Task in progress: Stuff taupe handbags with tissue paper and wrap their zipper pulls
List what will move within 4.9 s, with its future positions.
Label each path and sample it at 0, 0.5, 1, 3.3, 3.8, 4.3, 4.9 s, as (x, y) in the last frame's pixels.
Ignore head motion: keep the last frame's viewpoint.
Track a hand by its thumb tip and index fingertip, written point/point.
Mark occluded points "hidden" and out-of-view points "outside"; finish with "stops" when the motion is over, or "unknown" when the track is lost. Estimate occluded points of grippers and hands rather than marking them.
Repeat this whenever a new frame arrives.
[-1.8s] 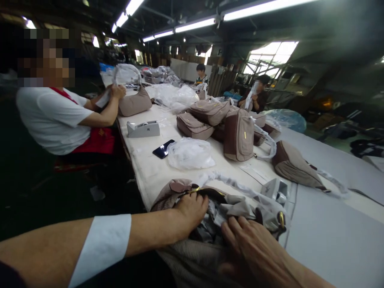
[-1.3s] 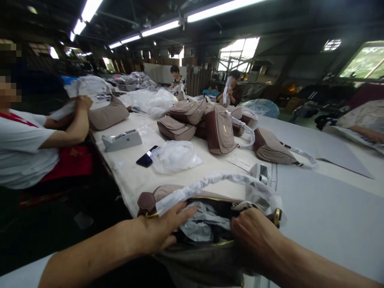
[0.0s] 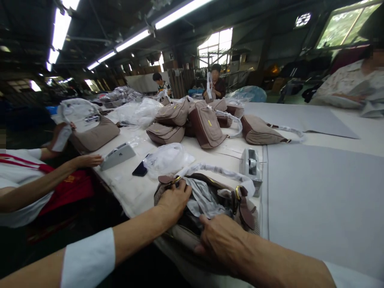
taupe handbag with wrapped handle: (204, 224) (200, 222) (208, 245) (201, 221) (203, 224) (219, 233) (219, 243)
crumpled tissue paper: (203, 200) (192, 198) (197, 225) (189, 213) (203, 232) (221, 229) (196, 207)
left hand: (180, 204)/(186, 190) (168, 205)/(175, 195) (178, 218)/(183, 224) (242, 261)/(248, 246) (183, 254)/(186, 236) (189, 227)/(196, 229) (249, 260)/(244, 249)
right hand: (199, 242)/(210, 243) (211, 217)/(208, 214) unknown

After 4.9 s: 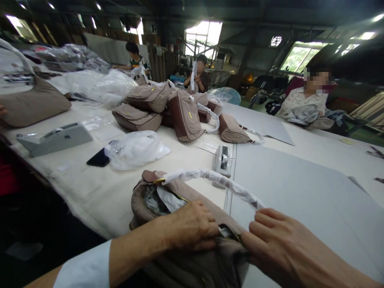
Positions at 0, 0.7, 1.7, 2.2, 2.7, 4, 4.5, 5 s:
taupe handbag with wrapped handle: (189, 236) (186, 234) (187, 230) (184, 232) (183, 231) (191, 230) (193, 229) (201, 221)
crumpled tissue paper: (168, 202) (171, 204) (171, 208) (169, 212) (177, 214) (196, 212) (184, 205) (213, 212)
left hand: (215, 247)/(212, 237) (225, 246)/(225, 214) (237, 228)/(240, 226) (239, 239)/(232, 226) (234, 226)/(234, 223) (200, 205)/(202, 205) (233, 216)/(235, 223) (206, 224)/(204, 216)
right hand: (246, 249)/(251, 257) (257, 243)/(244, 237) (254, 233)/(256, 222) (255, 226)/(261, 234) (245, 219)/(243, 227) (256, 224)/(238, 223) (252, 226)/(236, 207) (250, 215)/(243, 218)

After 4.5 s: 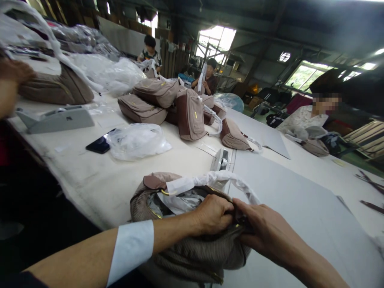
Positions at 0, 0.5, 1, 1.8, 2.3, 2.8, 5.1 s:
taupe handbag with wrapped handle: (189, 228) (198, 221) (197, 221) (204, 220) (208, 219) (198, 218) (182, 189)
crumpled tissue paper: (182, 203) (210, 213) (189, 206) (196, 203) hidden hidden hidden
left hand: (230, 220)/(231, 227) (202, 225)/(201, 216) (254, 225)/(255, 224) (257, 230)/(257, 233) (193, 199)/(197, 198) (176, 179)/(174, 181) (180, 195)/(188, 173)
right hand: (248, 232)/(234, 211) (247, 221)/(240, 223) (252, 230)/(245, 219) (257, 231)/(261, 230) (265, 237)/(270, 241) (243, 227)/(244, 233) (200, 190)/(199, 171)

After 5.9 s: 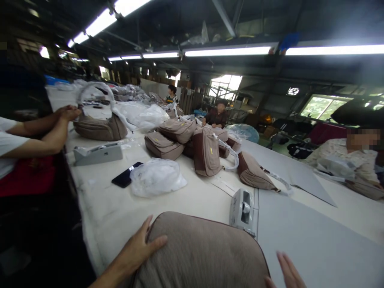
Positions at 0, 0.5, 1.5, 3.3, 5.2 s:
taupe handbag with wrapped handle: (201, 254) (236, 200) (254, 190) (257, 183) (257, 183)
left hand: (168, 235)/(163, 217) (192, 195)/(190, 185) (197, 177)/(198, 175) (202, 263)/(203, 257) unknown
right hand: (253, 266)/(256, 234) (301, 214)/(281, 207) (271, 139)/(269, 145) outside unknown

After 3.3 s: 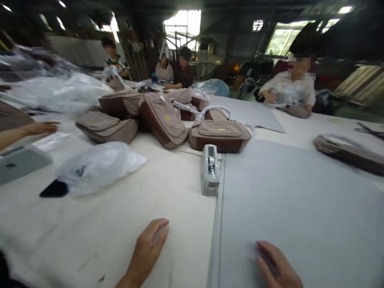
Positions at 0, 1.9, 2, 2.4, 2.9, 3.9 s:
taupe handbag with wrapped handle: hidden hidden outside outside outside (137, 249)
coiled dark brown strap: hidden hidden hidden outside outside (155, 188)
right hand: (260, 270)/(258, 253) outside outside outside outside (160, 199)/(158, 194)

